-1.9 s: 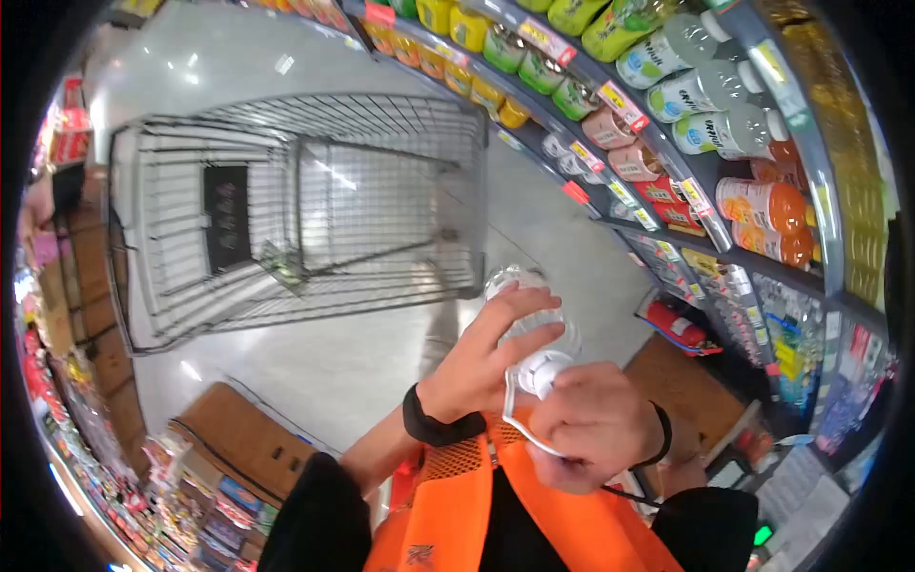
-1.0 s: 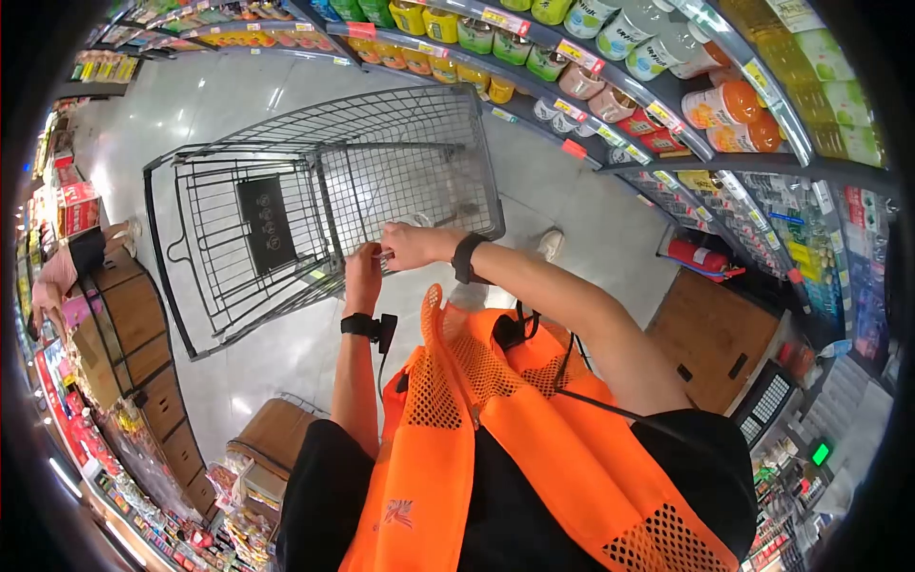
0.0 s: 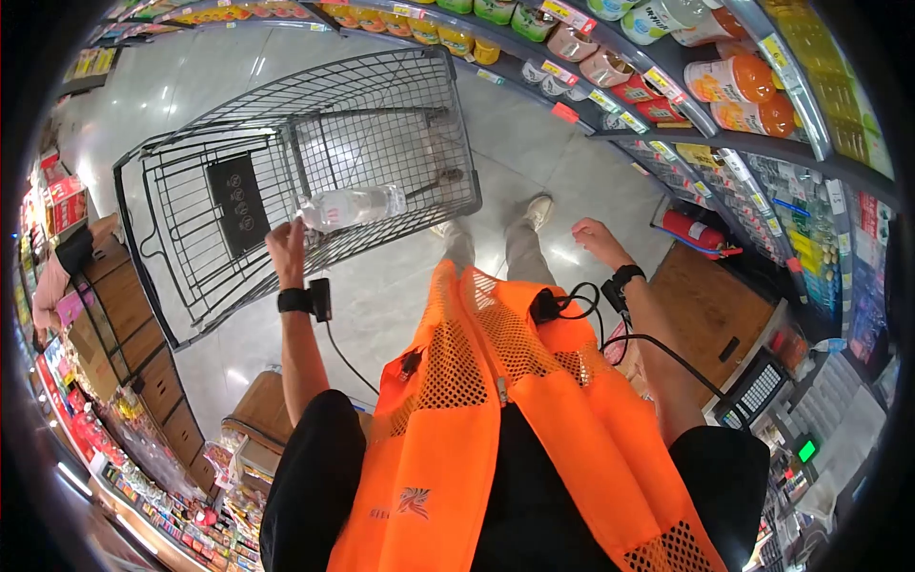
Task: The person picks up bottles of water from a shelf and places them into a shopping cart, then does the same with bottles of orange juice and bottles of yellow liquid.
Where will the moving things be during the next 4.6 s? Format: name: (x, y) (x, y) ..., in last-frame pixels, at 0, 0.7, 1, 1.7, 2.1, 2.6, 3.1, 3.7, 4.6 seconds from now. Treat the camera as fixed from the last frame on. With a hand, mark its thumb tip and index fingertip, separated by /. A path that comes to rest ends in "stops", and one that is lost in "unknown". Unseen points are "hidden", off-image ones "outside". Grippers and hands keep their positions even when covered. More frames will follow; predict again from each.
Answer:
clear water bottle with white handle: (350, 207) (289, 243) stops
clear water bottle with white handle: hidden hidden hidden (574, 92) (574, 92) (591, 101) (584, 103) (575, 107) (563, 168)
left hand: (296, 219)/(297, 236) (258, 262)/(263, 271) (260, 265)/(256, 267) (433, 211)/(429, 213) (431, 208)/(425, 222) (427, 213)/(421, 228) (426, 211)/(420, 225) (432, 205)/(427, 220) (436, 204)/(434, 212)
right hand: (575, 235)/(574, 232) (570, 239)/(568, 238) (551, 228)/(552, 227) (573, 120)/(590, 101) (577, 92)/(590, 92) (588, 108)/(589, 100) (583, 97)/(588, 100) (573, 119)/(582, 123) (595, 167)/(606, 176)

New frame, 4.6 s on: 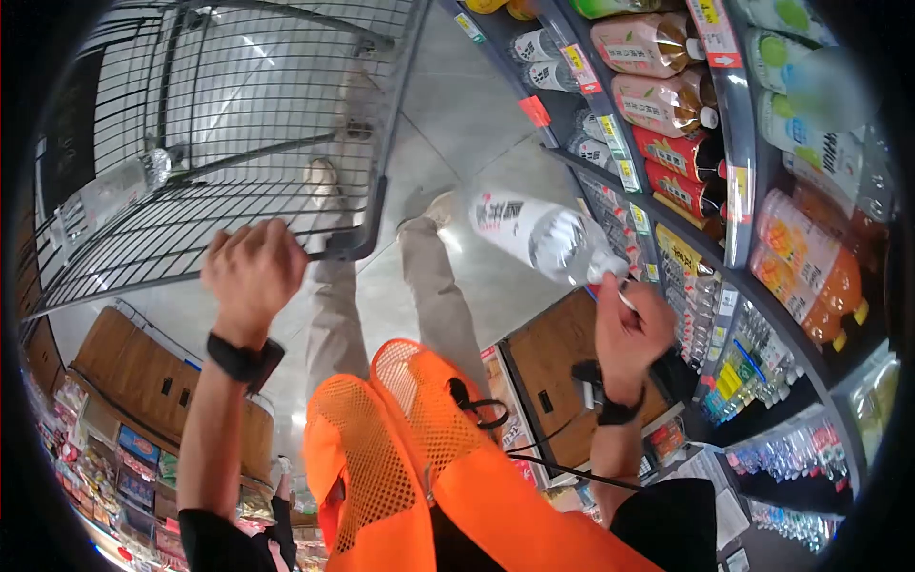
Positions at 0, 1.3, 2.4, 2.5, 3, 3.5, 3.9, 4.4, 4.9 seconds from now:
clear water bottle with white handle: (540, 235) (110, 200) (131, 184) (122, 188) stops
clear water bottle with white handle: (550, 76) (550, 76) (550, 76) (550, 76) (550, 76) (550, 75) (551, 82) (533, 83) (522, 115)
left hand: (285, 229)/(278, 243) (73, 255)/(71, 211) (71, 226)/(71, 215) (73, 225)/(72, 215) (258, 241)/(246, 237) (237, 238)/(225, 247) (222, 243)/(213, 237) (232, 236)/(221, 247) (244, 236)/(235, 236)
right hand: (607, 278)/(619, 309) (56, 302)/(66, 290) (504, 148)/(500, 140) (529, 138)/(530, 131) (553, 95)/(587, 91) (565, 76)/(583, 82) (555, 96)/(573, 99) (535, 105)/(547, 103) (543, 127)/(561, 133)

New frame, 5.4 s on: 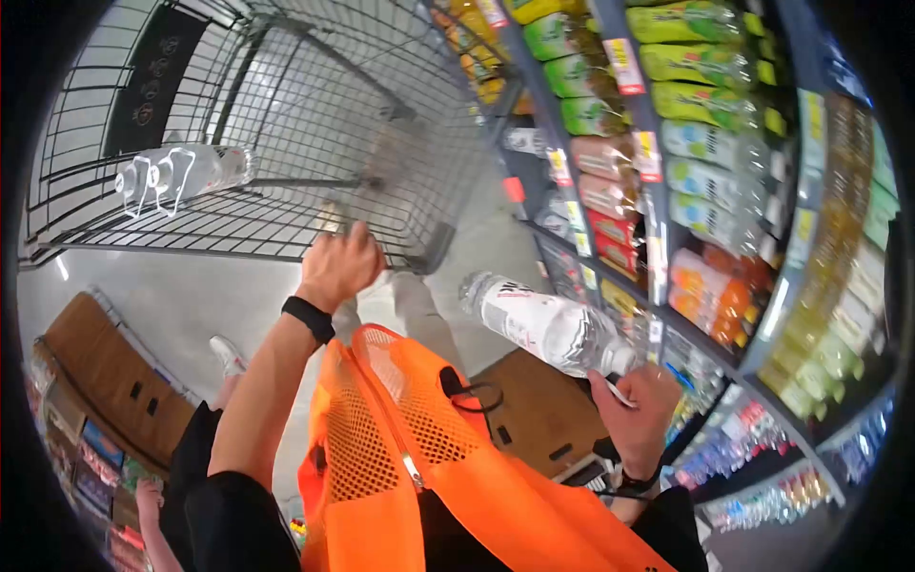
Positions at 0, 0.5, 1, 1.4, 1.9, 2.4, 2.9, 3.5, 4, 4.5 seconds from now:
clear water bottle with white handle: (543, 323) (408, 279) (248, 189) (239, 177) stops
clear water bottle with white handle: (526, 140) (526, 140) (526, 140) (526, 140) (526, 140) (526, 140) (525, 140) (510, 149) (525, 244) (513, 320)
left hand: (377, 251)/(360, 251) (377, 359)/(342, 224) (219, 223)/(230, 184) (215, 219)/(218, 177) (249, 235)/(257, 199) (302, 243)/(286, 245) (282, 255)/(263, 251) (294, 249)/(274, 253) (303, 245)/(294, 250) (317, 246)/(295, 259)
right hand: (595, 380)/(625, 399) (389, 411)/(451, 426) (205, 262)/(221, 255) (240, 250)/(229, 217) (517, 227)/(523, 217) (527, 153)/(553, 162) (542, 137)/(554, 137) (503, 167)/(519, 160) (539, 261)/(561, 251) (521, 413)/(572, 382)

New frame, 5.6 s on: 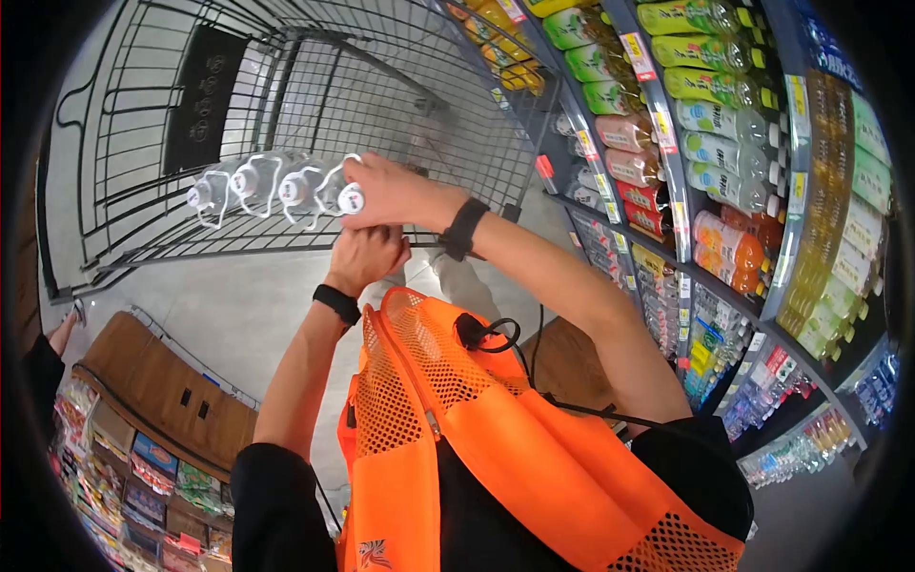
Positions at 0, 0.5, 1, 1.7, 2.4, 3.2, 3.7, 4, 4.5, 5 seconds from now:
clear water bottle with white handle: (565, 126) (565, 126) (565, 126) (566, 136) (549, 199) (525, 270) (407, 203) (402, 194) (394, 184) (393, 185)
left hand: (401, 238)/(388, 233) (482, 261)/(479, 260) (522, 223)/(522, 217) (527, 170)/(521, 167) (547, 195)/(543, 171) (574, 313)/(583, 255) (439, 255)/(437, 196) (404, 251)/(398, 229) (250, 233)/(252, 211) (238, 205)/(223, 200)
right hand: (350, 222)/(353, 184) (554, 202)/(554, 200) (571, 143)/(580, 144) (576, 131)/(584, 127) (547, 209)/(564, 199) (593, 349)/(628, 331) (437, 248)/(443, 221) (423, 231)/(429, 207) (420, 232)/(417, 190) (546, 261)/(555, 238)

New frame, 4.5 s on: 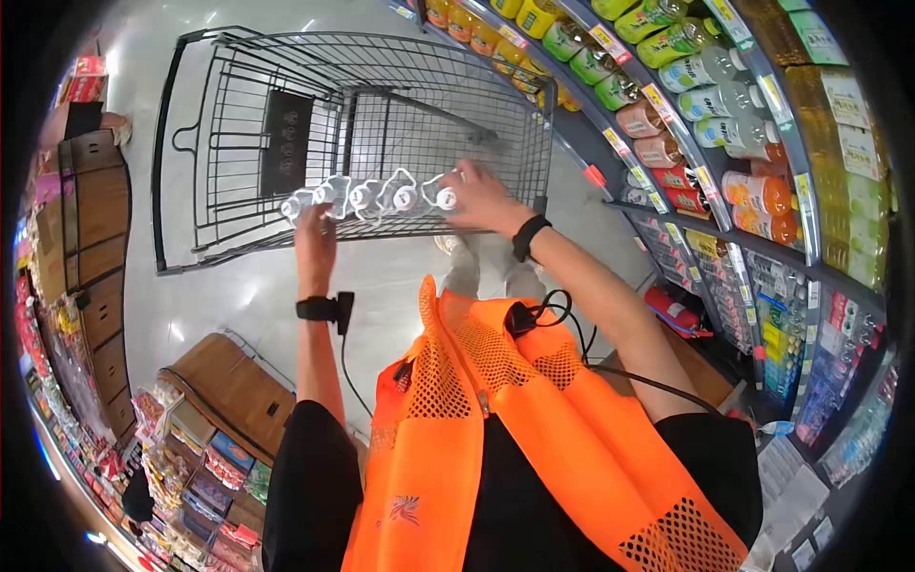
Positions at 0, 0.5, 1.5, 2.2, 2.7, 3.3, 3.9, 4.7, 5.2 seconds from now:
clear water bottle with white handle: (300, 207) (302, 204) (265, 190) (653, 269) (581, 207) (576, 132) (578, 104) stops
left hand: (328, 220)/(328, 204) (321, 216)/(310, 214) (197, 207)/(177, 244) (691, 297)/(687, 294) (594, 235)/(598, 224) (591, 238)/(599, 223) (608, 255)/(617, 250) (591, 252)/(597, 247) (481, 205)/(467, 183)
right hand: (454, 215)/(447, 184) (560, 226)/(565, 206) (612, 270)/(617, 260) (621, 279)/(630, 253) (571, 210)/(582, 192) (577, 138)/(589, 124) (563, 111)/(585, 105) (557, 130)/(561, 125) (555, 195)/(552, 190)

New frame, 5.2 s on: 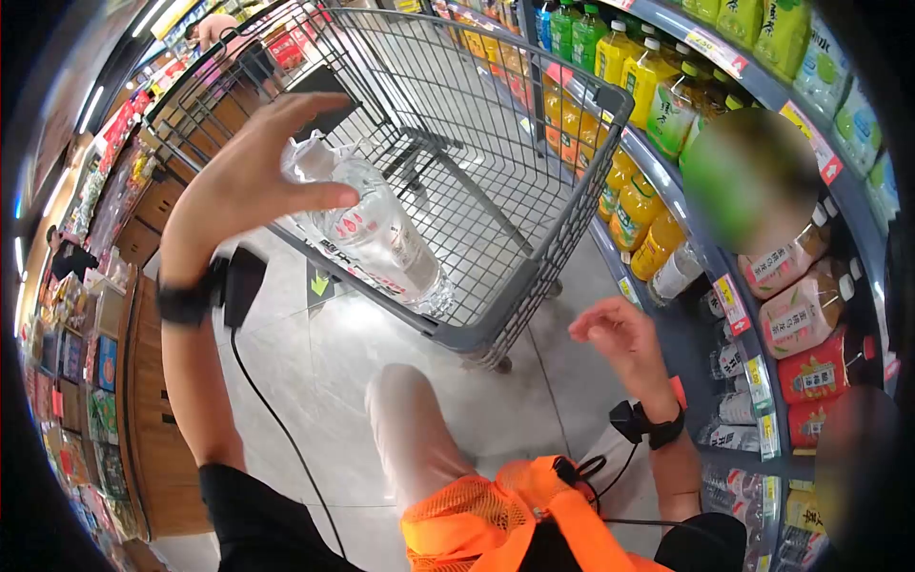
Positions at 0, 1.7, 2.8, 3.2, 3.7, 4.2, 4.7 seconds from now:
clear water bottle with white handle: (379, 232) (703, 458) (689, 326) (697, 313) stops
left hand: (344, 180)/(336, 111) (803, 435)/(790, 389) (640, 380)/(654, 363) (638, 372)/(647, 358) (643, 344)/(652, 324) (650, 355)/(661, 335) (674, 336)/(682, 312)
right hand: (588, 333)/(585, 319) (624, 470)/(729, 414) (696, 310)/(719, 316) (692, 301)/(725, 296) (680, 303)/(713, 292) (681, 313)/(711, 296) (721, 351)/(740, 367)

